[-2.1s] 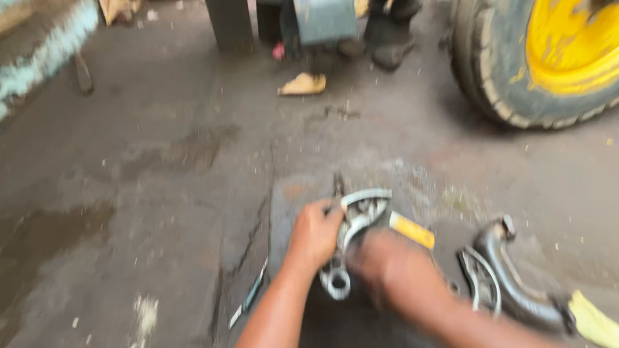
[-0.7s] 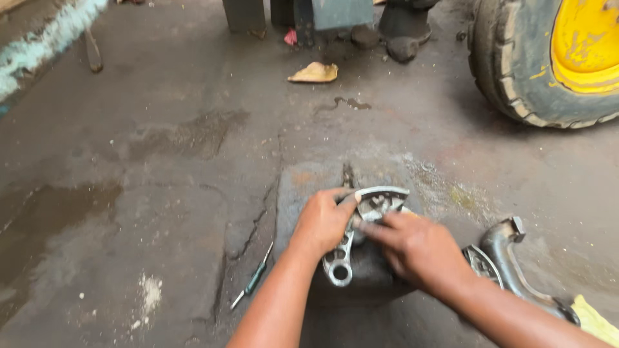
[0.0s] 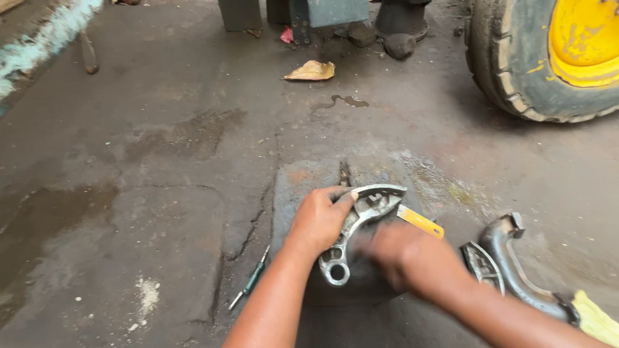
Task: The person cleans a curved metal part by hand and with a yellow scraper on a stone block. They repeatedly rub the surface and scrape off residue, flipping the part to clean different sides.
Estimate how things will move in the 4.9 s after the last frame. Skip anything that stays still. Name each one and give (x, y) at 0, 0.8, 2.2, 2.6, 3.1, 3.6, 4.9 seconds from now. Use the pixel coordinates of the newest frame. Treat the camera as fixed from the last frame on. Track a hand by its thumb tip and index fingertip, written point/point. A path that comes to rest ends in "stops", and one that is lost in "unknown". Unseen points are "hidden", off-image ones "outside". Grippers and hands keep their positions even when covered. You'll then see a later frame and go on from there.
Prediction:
curved metal brake shoe: (360, 213) (360, 213) (357, 206) (349, 203) (351, 195) (358, 197) (355, 204)
left hand: (352, 195)/(348, 191) (354, 198)/(351, 195) (350, 197)/(344, 189) (334, 209)/(319, 212) (334, 206)/(325, 206) (339, 201)/(337, 201) (334, 209)/(332, 202)
right hand: (382, 261)/(356, 247) (385, 262)/(356, 242) (362, 235)/(356, 218) (357, 235)/(353, 219) (365, 222)/(361, 204) (353, 240)/(347, 221) (368, 253)/(347, 232)

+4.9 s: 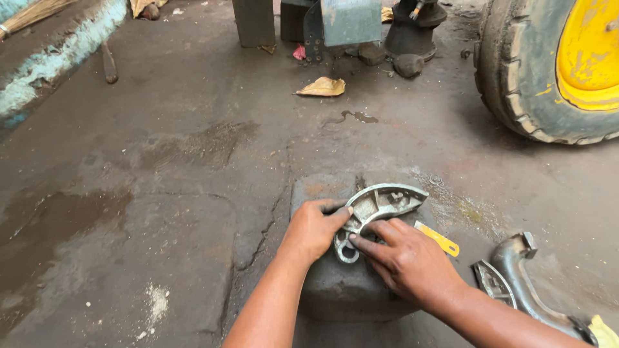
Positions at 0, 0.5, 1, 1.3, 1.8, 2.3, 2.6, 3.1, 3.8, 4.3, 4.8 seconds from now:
right hand: (380, 253)/(361, 233) (382, 252)/(367, 228) (376, 253)/(360, 234) (376, 262)/(356, 242) (387, 246)/(370, 225) (390, 238)/(378, 219) (386, 239)/(372, 219) (385, 241)/(373, 222) (383, 248)/(370, 229) (382, 243)/(371, 222) (416, 233)/(407, 211)

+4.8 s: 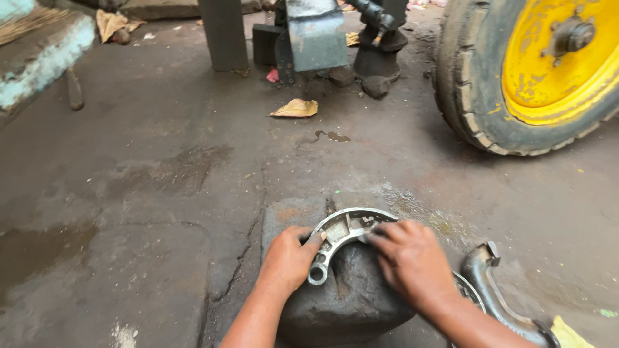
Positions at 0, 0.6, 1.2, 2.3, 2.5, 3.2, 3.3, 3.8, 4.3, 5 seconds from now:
small dark sandpaper piece: (372, 235) (403, 214) (386, 226) (406, 220) (373, 219) (369, 221) (374, 229) (373, 224) (373, 231) (392, 216)
left hand: (321, 233)/(317, 230) (326, 234)/(319, 231) (334, 239)/(316, 228) (334, 235)/(322, 228) (335, 235)/(320, 226) (333, 232)/(319, 226) stops
right hand: (386, 250)/(376, 229) (403, 233)/(398, 217) (385, 247)/(378, 224) (408, 232)/(405, 218) (386, 240)/(380, 219) (374, 239)/(370, 224) (378, 244)/(374, 228) (373, 237)/(371, 224) (374, 240)/(374, 228) (383, 224)/(385, 217)

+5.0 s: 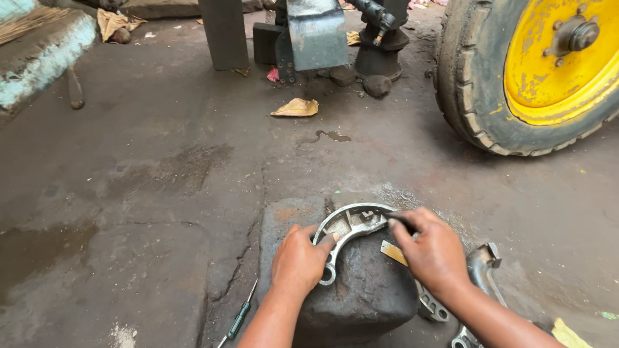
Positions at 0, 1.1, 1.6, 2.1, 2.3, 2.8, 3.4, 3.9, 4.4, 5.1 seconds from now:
curved metal brake shoe: (342, 223) (349, 228) (346, 224) (349, 224) (346, 227) (345, 231) (345, 227) (348, 225) (347, 232) (347, 268)
small dark sandpaper piece: (399, 219) (383, 230) (379, 232) (377, 226) (374, 227) (378, 240) (379, 235) (382, 232) (404, 217) (414, 213)
left hand: (336, 237)/(322, 230) (340, 241)/(327, 232) (336, 239)/(323, 227) (337, 241)/(322, 231) (335, 242)/(322, 231) (335, 240)/(321, 229) (337, 239)/(324, 230) (338, 239)/(325, 231) (347, 277)/(324, 215) (315, 231)/(302, 252)
right hand: (390, 227)/(392, 221) (379, 237)/(382, 229) (378, 237)/(380, 228) (378, 240)/(379, 232) (376, 237)/(377, 230) (378, 239)/(379, 231) (382, 244)/(385, 239) (384, 240)/(381, 228) (405, 219)/(409, 216) (414, 215)/(415, 214)

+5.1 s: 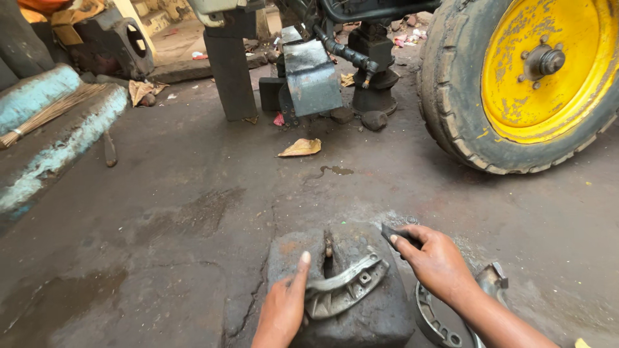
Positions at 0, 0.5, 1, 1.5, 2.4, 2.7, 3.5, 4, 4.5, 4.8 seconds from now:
curved metal brake shoe: (340, 292) (336, 275) (342, 277) (335, 267) (344, 298) (336, 308) (329, 323) (331, 326) (334, 317) (335, 308)
small dark sandpaper piece: (395, 235) (386, 241) (380, 241) (375, 254) (368, 276) (375, 253) hidden hidden hidden (361, 270)
left hand: (307, 259)/(300, 280) (298, 250)/(306, 295) (310, 244)/(301, 268) (305, 248)/(318, 262) (349, 273)/(323, 252) (341, 278)/(335, 263) (337, 274)/(332, 272) (336, 272)/(332, 269) (337, 266)/(331, 267) (338, 267)/(333, 266)
right hand: (393, 236)/(397, 235) (384, 245)/(391, 248) (378, 247)/(381, 242) (341, 296)/(333, 274) (359, 277)/(366, 269) (370, 259)/(375, 251) (351, 320)/(352, 264) (350, 330)/(353, 266) (349, 327)/(356, 262) (369, 283)/(368, 264)

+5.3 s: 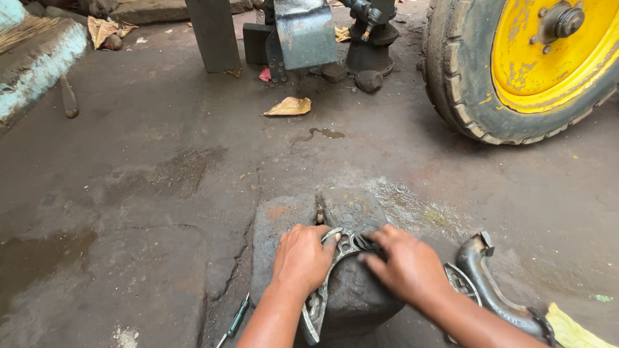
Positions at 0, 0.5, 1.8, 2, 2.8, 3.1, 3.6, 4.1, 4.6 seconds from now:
small dark sandpaper piece: (366, 244) (375, 235) (372, 221) (372, 223) (372, 234) (366, 241) (369, 231) (368, 230) (378, 227)
right hand: (365, 252)/(372, 232) (356, 241)/(362, 240) (359, 228)/(372, 218) (362, 222)/(374, 222) (356, 238)/(373, 227) (355, 238)/(369, 237) (352, 235)/(365, 229) (351, 235)/(369, 222) (361, 231)/(369, 234)

